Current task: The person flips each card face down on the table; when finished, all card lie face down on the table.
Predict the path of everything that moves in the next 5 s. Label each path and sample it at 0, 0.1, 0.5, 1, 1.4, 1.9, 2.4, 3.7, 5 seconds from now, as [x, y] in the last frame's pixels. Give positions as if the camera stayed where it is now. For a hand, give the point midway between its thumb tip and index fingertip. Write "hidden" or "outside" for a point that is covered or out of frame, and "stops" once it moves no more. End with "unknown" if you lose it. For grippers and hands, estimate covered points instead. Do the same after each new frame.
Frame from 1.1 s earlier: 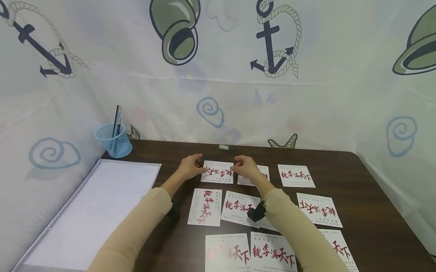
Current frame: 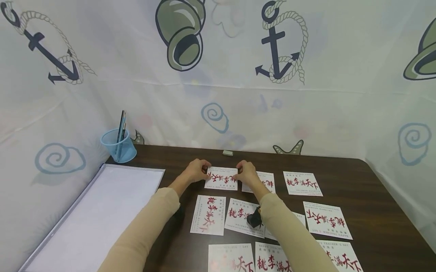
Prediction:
white card with red calligraphy: [221, 178] [222, 178] [222, 179] [221, 179] [221, 177] [221, 173] [221, 161] [218, 166] [216, 179]
left hand: [205, 172] [205, 172] [205, 171] [204, 171] [203, 167] [201, 163] [204, 156] [198, 165] [197, 175]
right hand: [230, 172] [229, 172] [230, 173] [230, 171] [230, 168] [228, 165] [207, 169] [227, 169] [225, 178]

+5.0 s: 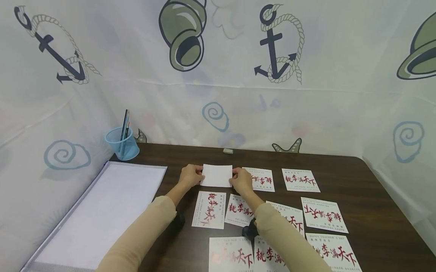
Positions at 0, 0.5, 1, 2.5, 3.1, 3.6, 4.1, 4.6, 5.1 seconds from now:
left hand: [198, 172] [198, 172] [215, 167] [240, 173] [240, 172] [240, 173] [240, 172] [240, 171] [238, 161]
right hand: [226, 175] [226, 175] [255, 164] [266, 173] [266, 173] [266, 174] [267, 174] [267, 171] [262, 166]

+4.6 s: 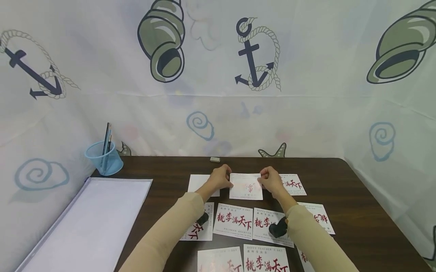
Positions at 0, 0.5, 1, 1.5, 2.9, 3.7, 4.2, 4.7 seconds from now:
white card with red calligraphy: [246, 187] [243, 177] [238, 167] [240, 163] [245, 185] stops
left hand: [226, 178] [224, 169] [226, 162] [226, 159] [225, 183] [225, 184] [227, 180] [254, 176]
right hand: [254, 177] [248, 172] [229, 175] [247, 165] [254, 185] [254, 186] [258, 181] [292, 175]

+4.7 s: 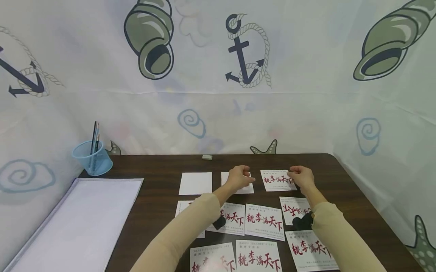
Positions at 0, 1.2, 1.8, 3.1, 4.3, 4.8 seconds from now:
white card with red calligraphy: [279, 181] [279, 180] [279, 180] [281, 179] [273, 164] [273, 160]
left hand: [246, 173] [258, 175] [258, 176] [259, 169] [264, 157] [254, 159]
right hand: [283, 172] [282, 173] [283, 173] [284, 170] [269, 170] [282, 162]

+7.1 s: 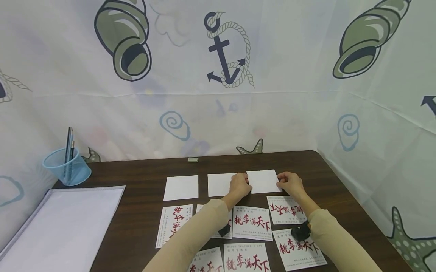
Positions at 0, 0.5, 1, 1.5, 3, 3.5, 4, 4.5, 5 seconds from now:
white card with red calligraphy: [174, 225] [174, 225] [174, 225] [174, 225] [171, 229] [174, 227] [178, 214] [183, 192] [179, 190]
left hand: [243, 186] [243, 182] [212, 173] [170, 200] [159, 215] [159, 212] [160, 195] [166, 181] [169, 175]
right hand: [272, 181] [272, 179] [257, 172] [198, 197] [186, 210] [185, 206] [189, 195] [172, 199] [183, 191]

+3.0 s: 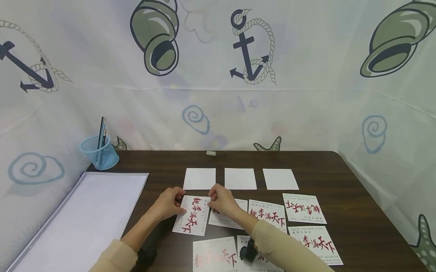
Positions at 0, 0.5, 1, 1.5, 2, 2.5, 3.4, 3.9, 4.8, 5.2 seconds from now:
white card with red calligraphy: [192, 215] [195, 213] [199, 201] [204, 181] [201, 180] [195, 185] [185, 211] stops
left hand: [180, 203] [179, 199] [181, 184] [188, 171] [190, 166] [178, 180] [170, 204] [170, 206] [201, 200] [209, 204]
right hand: [204, 200] [203, 196] [208, 186] [193, 189] [203, 181] [203, 186] [196, 210] [196, 210] [233, 193] [235, 197]

